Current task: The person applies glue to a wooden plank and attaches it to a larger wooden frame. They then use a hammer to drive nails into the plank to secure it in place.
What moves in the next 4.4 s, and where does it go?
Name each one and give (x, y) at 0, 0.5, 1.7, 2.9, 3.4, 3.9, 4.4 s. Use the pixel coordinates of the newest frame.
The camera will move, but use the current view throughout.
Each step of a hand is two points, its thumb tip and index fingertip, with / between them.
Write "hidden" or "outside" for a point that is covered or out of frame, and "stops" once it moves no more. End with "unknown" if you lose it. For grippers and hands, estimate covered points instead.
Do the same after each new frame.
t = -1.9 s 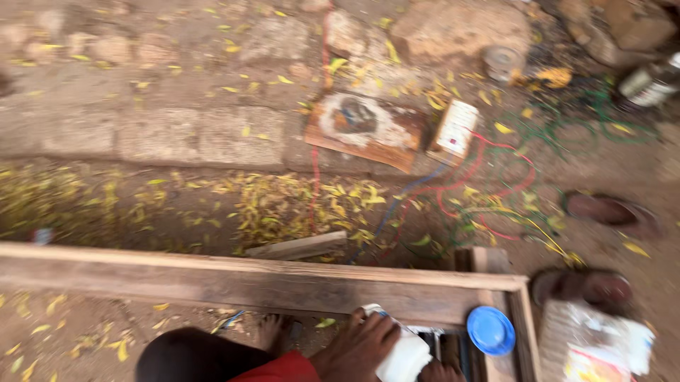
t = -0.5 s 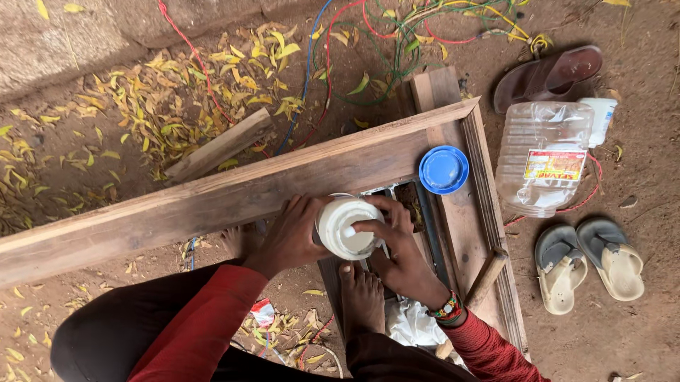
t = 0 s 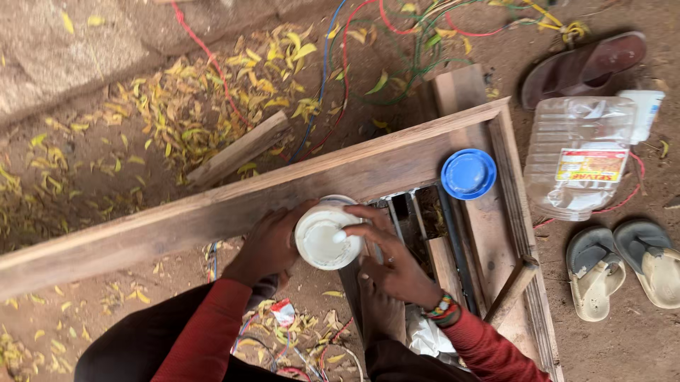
white glue jar: (329, 233) (317, 246) stops
narrow mitred wooden plank: (398, 138) (393, 138) (351, 148) stops
left hand: (309, 244)/(312, 199) (320, 182)/(294, 148) (292, 205)/(267, 188) (287, 213)/(250, 208) (287, 216)/(260, 205) (284, 217)/(257, 204) (283, 216)/(252, 208)
right hand: (367, 266)/(342, 239) (366, 271)/(362, 233) (527, 165)/(528, 120) (480, 183)/(508, 145) (513, 184)/(543, 138) (541, 186)/(555, 132) (532, 178)/(542, 129)

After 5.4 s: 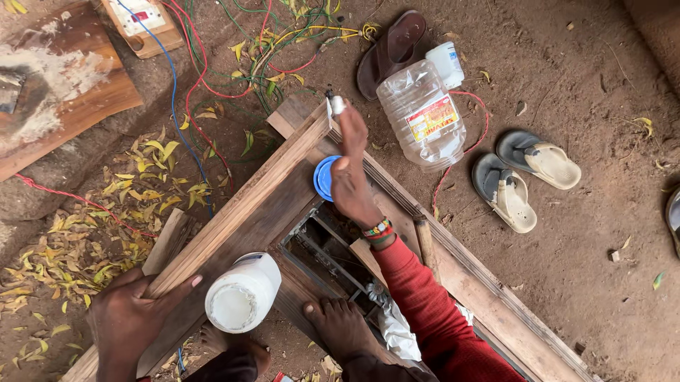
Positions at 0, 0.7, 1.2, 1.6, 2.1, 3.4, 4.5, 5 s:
narrow mitred wooden plank: (241, 201) (244, 201) (244, 200) (242, 201) (242, 201) (235, 193) (189, 186) (189, 176)
left hand: (191, 283)/(152, 302) (194, 284)/(158, 297) (195, 286)/(161, 293) (193, 288)/(158, 299) (191, 290)/(158, 298) (173, 288)/(130, 301) (150, 276)/(103, 290) (150, 265)/(109, 273)
right hand: (340, 155)/(343, 110) (357, 141)/(343, 107) (362, 144)/(341, 103) (353, 152)/(339, 101) (328, 179)/(337, 119) (344, 116)/(329, 107) (321, 102)/(309, 102) (327, 93)/(313, 87)

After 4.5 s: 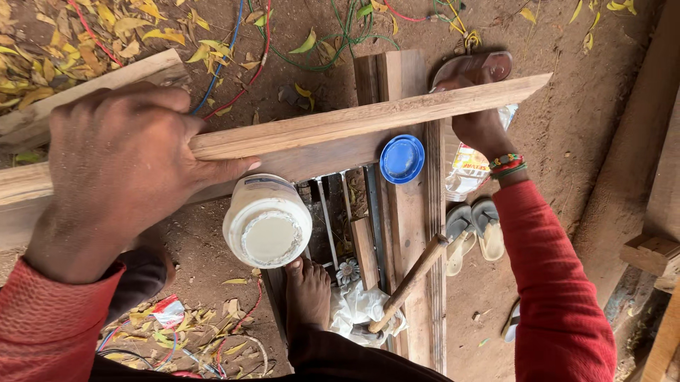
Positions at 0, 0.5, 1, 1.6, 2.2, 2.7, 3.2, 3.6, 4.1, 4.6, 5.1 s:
narrow mitred wooden plank: (372, 117) (373, 102) (368, 102) (363, 102) (358, 104) (363, 105) (359, 107) (353, 103) (355, 107) (357, 111) (360, 108)
left hand: (243, 175)/(176, 156) (243, 159)/(184, 135) (244, 160)/(187, 131) (239, 164)/(184, 133) (240, 162)/(183, 134) (242, 160)/(187, 135) (241, 163)/(190, 131) (234, 164)/(176, 139) (236, 162)/(181, 138) (243, 165)/(191, 131) (238, 161)/(190, 139)
right hand: (452, 102)/(443, 93) (446, 92)/(442, 77) (445, 94)/(442, 80) (439, 96)/(436, 85) (450, 101)/(441, 84) (464, 92)/(445, 80) (456, 97)/(441, 88) (464, 99)/(448, 87) (478, 110)/(450, 89) (470, 96)/(453, 82) (453, 85)/(441, 85)

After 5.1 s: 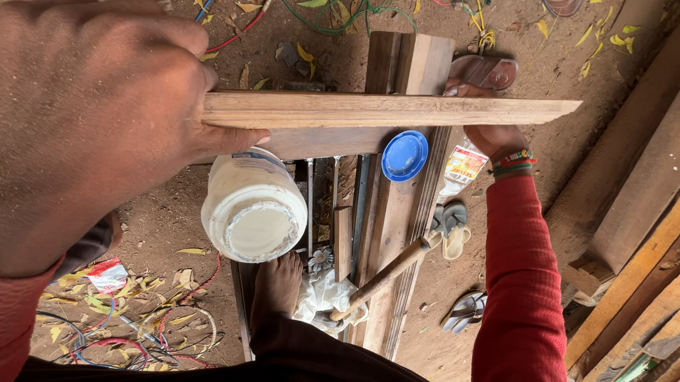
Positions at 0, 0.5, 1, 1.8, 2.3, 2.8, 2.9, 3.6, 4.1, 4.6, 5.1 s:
left hand: (232, 143)/(173, 104) (248, 140)/(191, 108) (238, 141)/(177, 106) (242, 147)/(195, 139) (248, 148)/(200, 141) (248, 147)/(200, 142) (247, 148)/(197, 138) (248, 147)/(192, 123) (253, 144)/(203, 124) (248, 140)/(193, 115) (236, 137)/(174, 103)
right hand: (469, 96)/(456, 92) (471, 109)/(461, 97) (466, 103)/(462, 88) (456, 100)/(460, 93) (455, 103)/(452, 90) (467, 93)/(468, 93) (467, 97)/(468, 97) (460, 106)/(457, 93) (461, 114)/(460, 95) (450, 145)/(446, 116) (472, 139)/(480, 114)

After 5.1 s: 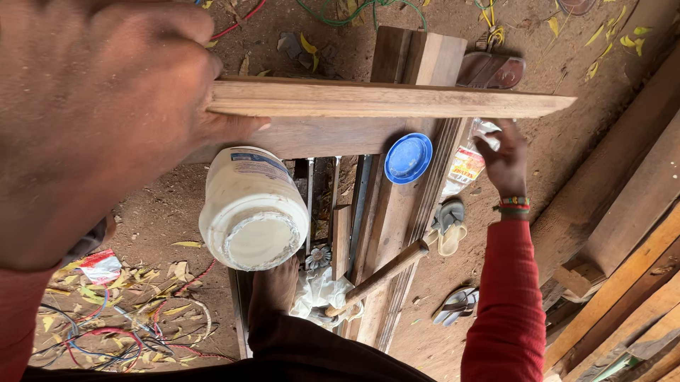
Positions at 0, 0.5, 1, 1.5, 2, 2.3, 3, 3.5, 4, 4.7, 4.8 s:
narrow mitred wooden plank: (390, 101) (361, 96) (340, 100) (336, 112) (328, 114) (317, 108) (323, 105) (330, 108) (342, 115) (328, 108) (333, 105)
left hand: (232, 131)/(167, 93) (233, 126)/(195, 78) (229, 129)/(183, 91) (221, 137)/(184, 100) (212, 141)/(170, 111) (206, 140)/(165, 96) (234, 147)/(181, 96) (241, 142)/(197, 100) (250, 147)/(207, 110) (238, 106)/(190, 94) (239, 98)/(192, 91)
right hand: (474, 138)/(484, 113) (449, 158)/(462, 145) (466, 168)/(480, 157) (457, 185)/(473, 174) (445, 193)/(461, 180) (440, 192)/(458, 177) (446, 186)/(458, 175) (453, 148)/(474, 120) (448, 160)/(458, 131) (454, 153)/(473, 132) (453, 155)/(474, 137)

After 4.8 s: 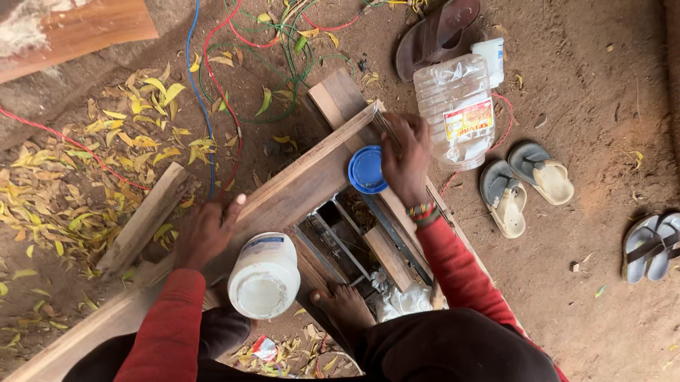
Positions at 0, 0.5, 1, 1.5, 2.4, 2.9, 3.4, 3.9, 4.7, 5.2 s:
left hand: (241, 202)/(223, 213) (242, 196)/(232, 204) (243, 195)/(234, 200) (244, 196)/(236, 201) (241, 198)/(233, 203) (242, 198)/(232, 205) (240, 197)/(231, 202) (242, 200)/(231, 206) (241, 198)/(232, 204) (241, 201)/(230, 210)
right hand: (388, 137)/(387, 115) (365, 148)/(376, 123) (366, 142)/(369, 122) (352, 137)/(368, 119) (351, 137)/(366, 125) (356, 145)/(372, 122) (349, 118)/(358, 106) (357, 142)/(382, 111) (342, 120)/(379, 90) (364, 171)/(378, 140)

